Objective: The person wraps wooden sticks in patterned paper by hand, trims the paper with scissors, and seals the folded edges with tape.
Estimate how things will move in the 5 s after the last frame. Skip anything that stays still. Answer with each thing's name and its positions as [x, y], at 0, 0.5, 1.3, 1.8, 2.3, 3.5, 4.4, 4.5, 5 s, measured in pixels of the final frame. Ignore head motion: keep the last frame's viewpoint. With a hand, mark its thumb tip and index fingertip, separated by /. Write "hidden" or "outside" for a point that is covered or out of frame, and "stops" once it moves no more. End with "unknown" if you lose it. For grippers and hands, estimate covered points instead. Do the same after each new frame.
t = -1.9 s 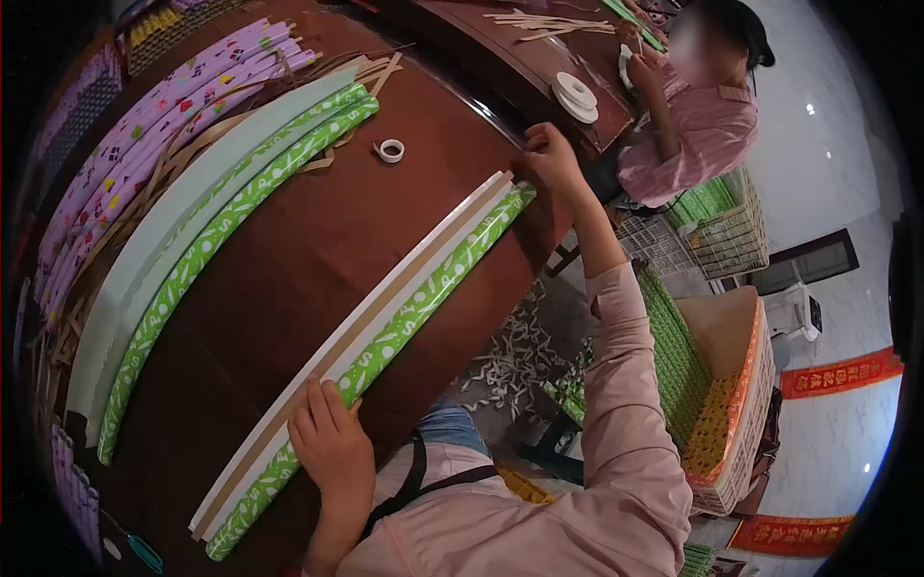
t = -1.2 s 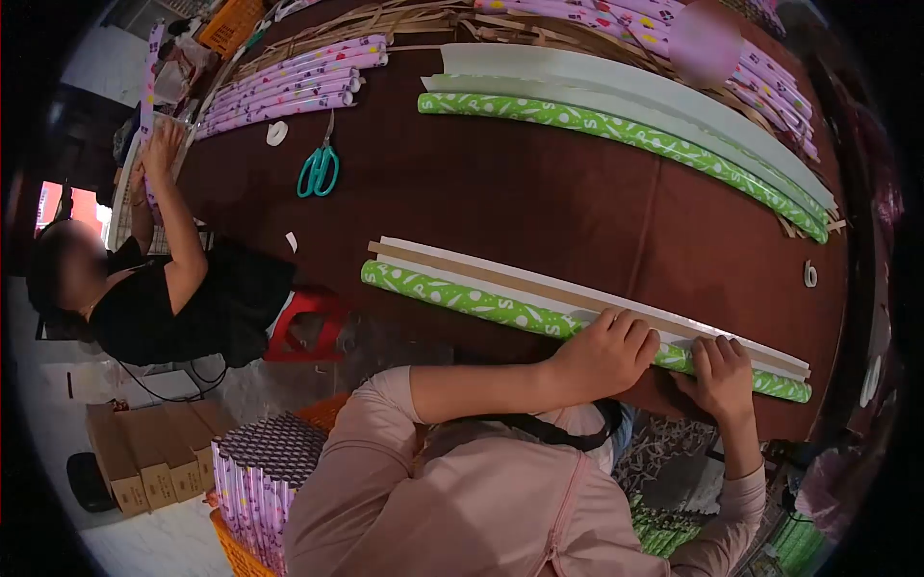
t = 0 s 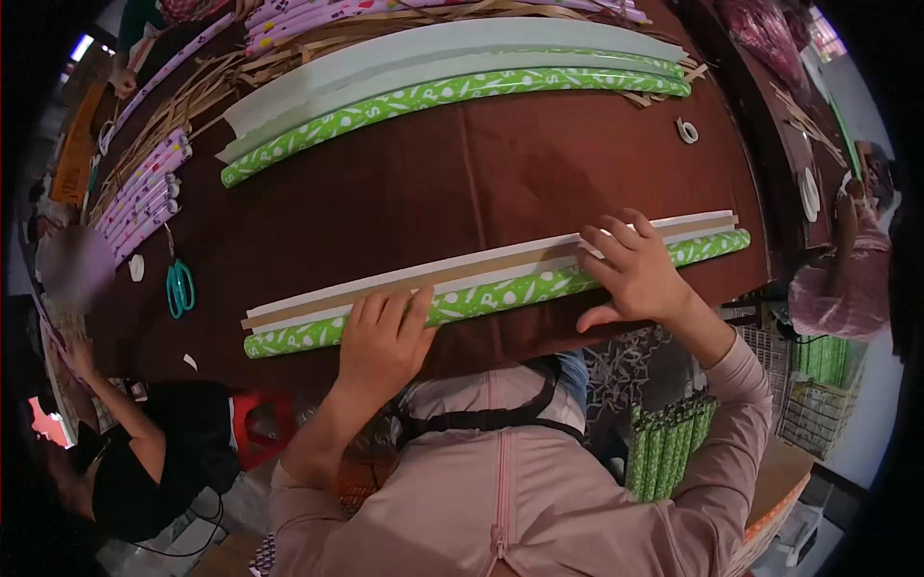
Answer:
green patterned wrapping paper roll: [498, 296] [498, 301] [485, 316] [478, 328] [458, 334] [448, 329] [427, 340] stops
left hand: [428, 327]/[428, 287] [423, 333]/[427, 295] [408, 352]/[417, 335] [446, 350]/[453, 298] [451, 351]/[455, 303] [401, 407]/[392, 387] [293, 369]/[305, 370] [295, 370]/[306, 370] [295, 375]/[299, 369]
right hand: [575, 309]/[581, 255] [554, 270]/[557, 252] [568, 322]/[547, 293] [568, 332]/[546, 299] [566, 318]/[543, 302] [543, 311]/[511, 285] [533, 316]/[510, 290] stops

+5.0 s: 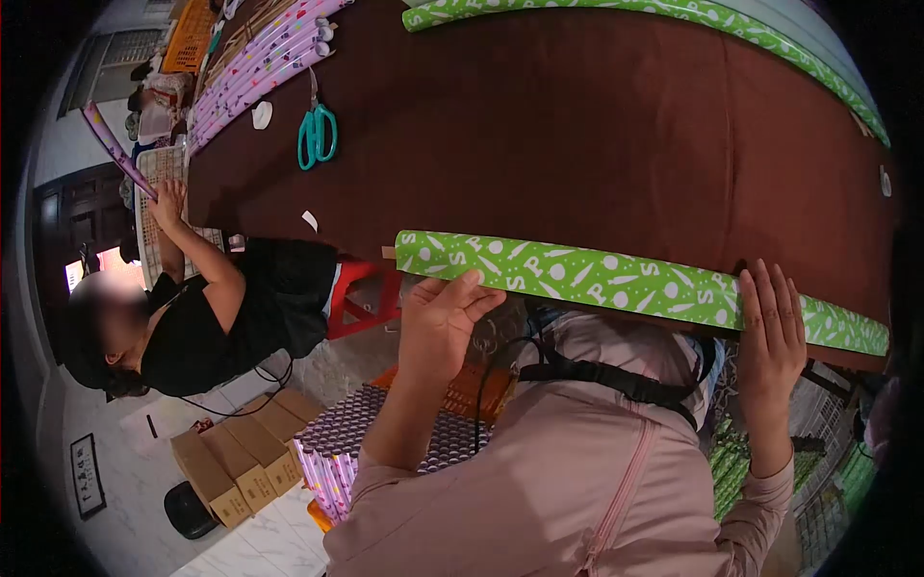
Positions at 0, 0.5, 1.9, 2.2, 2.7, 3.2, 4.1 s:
green patterned wrapping paper roll: [653, 288] [657, 288] [789, 297] [779, 295] [813, 312] stops
left hand: [464, 276]/[471, 270] [446, 295]/[468, 281] [680, 289]/[722, 239] [671, 283]/[713, 245] [672, 282]/[711, 241] [669, 279]/[712, 236] [664, 273]/[709, 232]
right hand: [752, 309]/[748, 268] [751, 311]/[747, 269] [717, 312]/[742, 261] [873, 362]/[881, 355] [884, 349]/[872, 344] [882, 349]/[876, 343] [877, 356]/[874, 342]

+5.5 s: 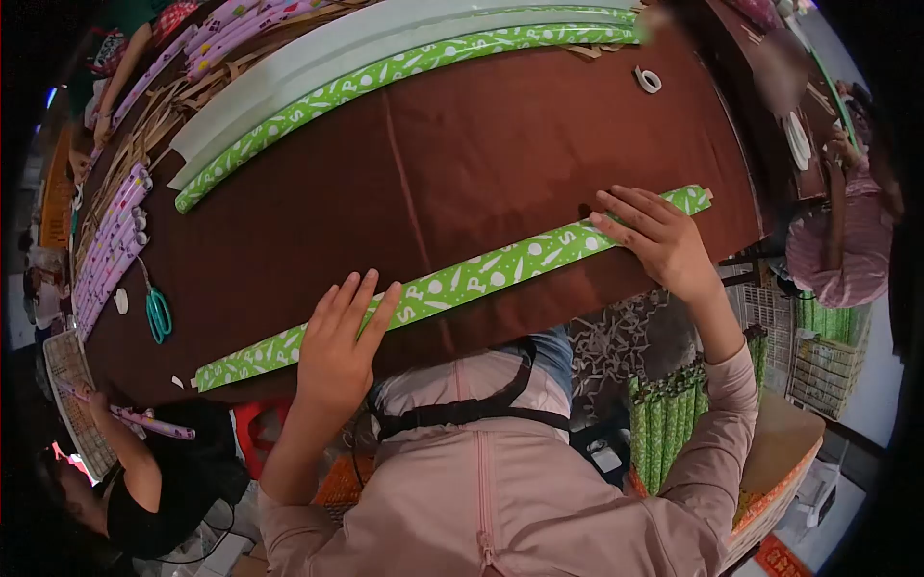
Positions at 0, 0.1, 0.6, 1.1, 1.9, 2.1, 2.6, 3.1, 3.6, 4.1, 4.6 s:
green patterned wrapping paper roll: [459, 283] [464, 281] [496, 267] [507, 261] [501, 261] [504, 259] [506, 258] [470, 272] [455, 277] [495, 261] [472, 267]
left hand: [358, 333]/[394, 285] [358, 335]/[394, 286] [352, 336]/[392, 289] [347, 338]/[394, 294] [343, 344]/[402, 302] [344, 337]/[400, 299] [341, 332]/[398, 296] [357, 331]/[397, 303] [371, 311]/[355, 254] stops
right hand: [635, 243]/[595, 211] [641, 238]/[604, 208] [698, 220]/[686, 187] [713, 195]/[707, 206] [706, 190]/[704, 200] [704, 190]/[703, 199] [704, 194]/[701, 198] [706, 194]/[701, 201] [706, 194]/[701, 200] [703, 196]/[700, 203] [732, 193]/[738, 185]

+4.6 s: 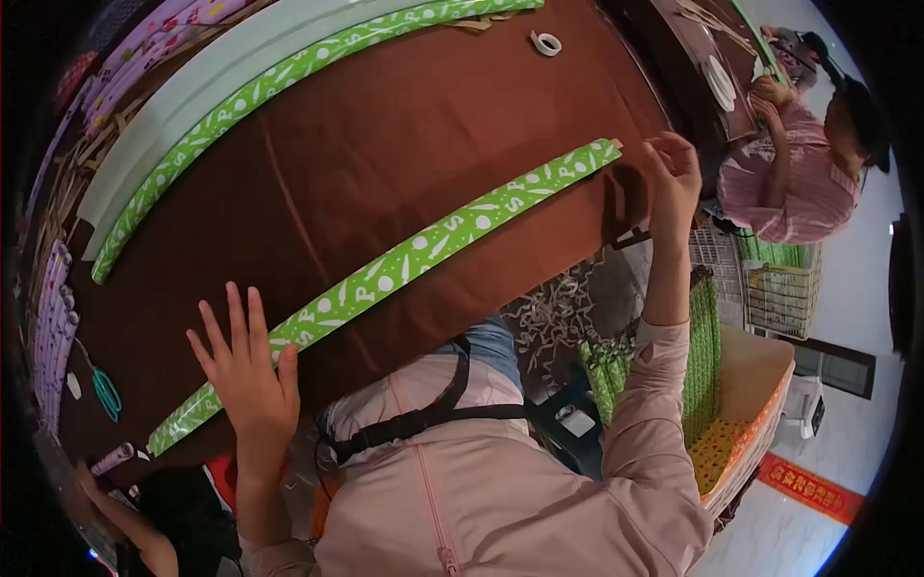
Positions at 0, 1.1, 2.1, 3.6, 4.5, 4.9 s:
green patterned wrapping paper roll: [375, 278] [346, 297] [364, 284] [406, 259] [420, 246] [412, 248]
left hand: [284, 341]/[250, 291] [284, 340]/[254, 289] [346, 311]/[306, 253] [338, 296]/[298, 250] [335, 291]/[297, 245] [330, 291]/[296, 242]
right hand: [649, 144]/[656, 134] [445, 258]/[387, 278] [384, 297]/[333, 311] [615, 145]/[607, 161] [621, 146]/[628, 147] [611, 139]/[621, 139]

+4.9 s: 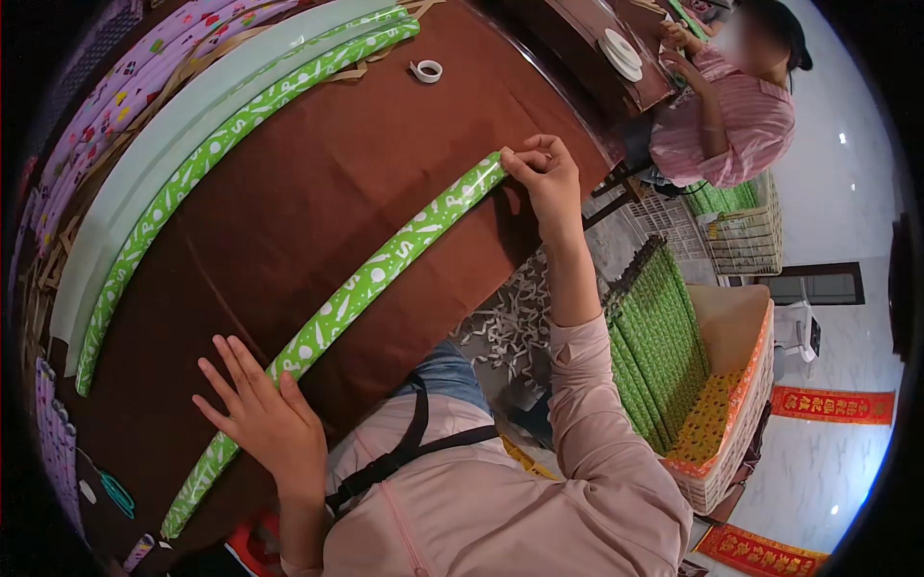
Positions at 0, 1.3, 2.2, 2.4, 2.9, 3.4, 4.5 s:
green patterned wrapping paper roll: [331, 319] [328, 320] [317, 327] [315, 329] [312, 333] [322, 324] [325, 321]
right hand: [507, 152]/[520, 148] [469, 257]/[483, 171] [344, 392]/[303, 302] [363, 372]/[333, 276] [461, 241]/[489, 153] [444, 267]/[459, 179] [507, 152]/[522, 129]

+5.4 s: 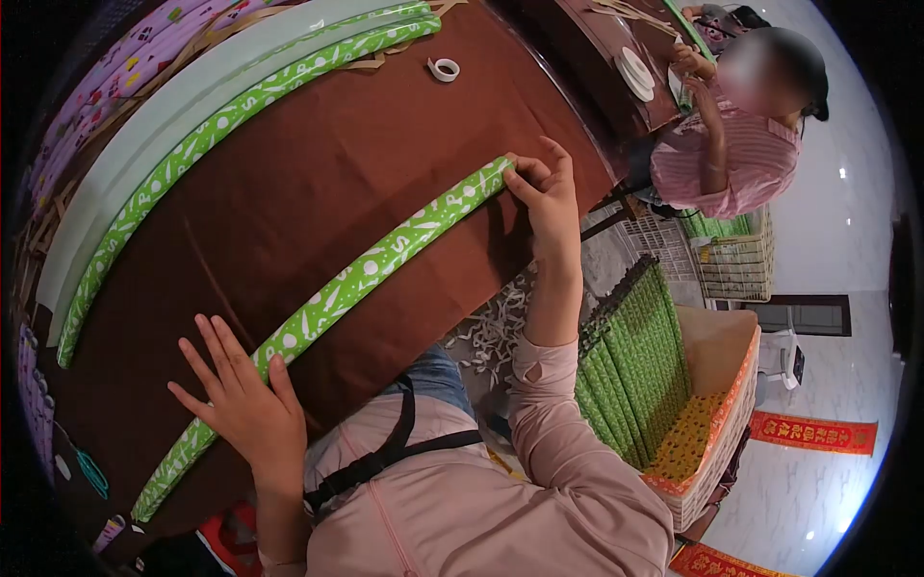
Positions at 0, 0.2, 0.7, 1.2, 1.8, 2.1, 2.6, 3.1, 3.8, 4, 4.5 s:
green patterned wrapping paper roll: [318, 314] [319, 312] [319, 314] [289, 338] [312, 319] [287, 344] [255, 375] [252, 379] [232, 399] [227, 397] [225, 410]
right hand: [508, 169]/[536, 142] [514, 170]/[537, 143] [512, 158]/[527, 136] [453, 228]/[488, 164] [517, 194]/[554, 145] [412, 275]/[420, 182] [364, 300]/[326, 258] [275, 380]/[263, 278] [307, 372]/[253, 324] [287, 366]/[231, 353] [286, 374]/[227, 359]

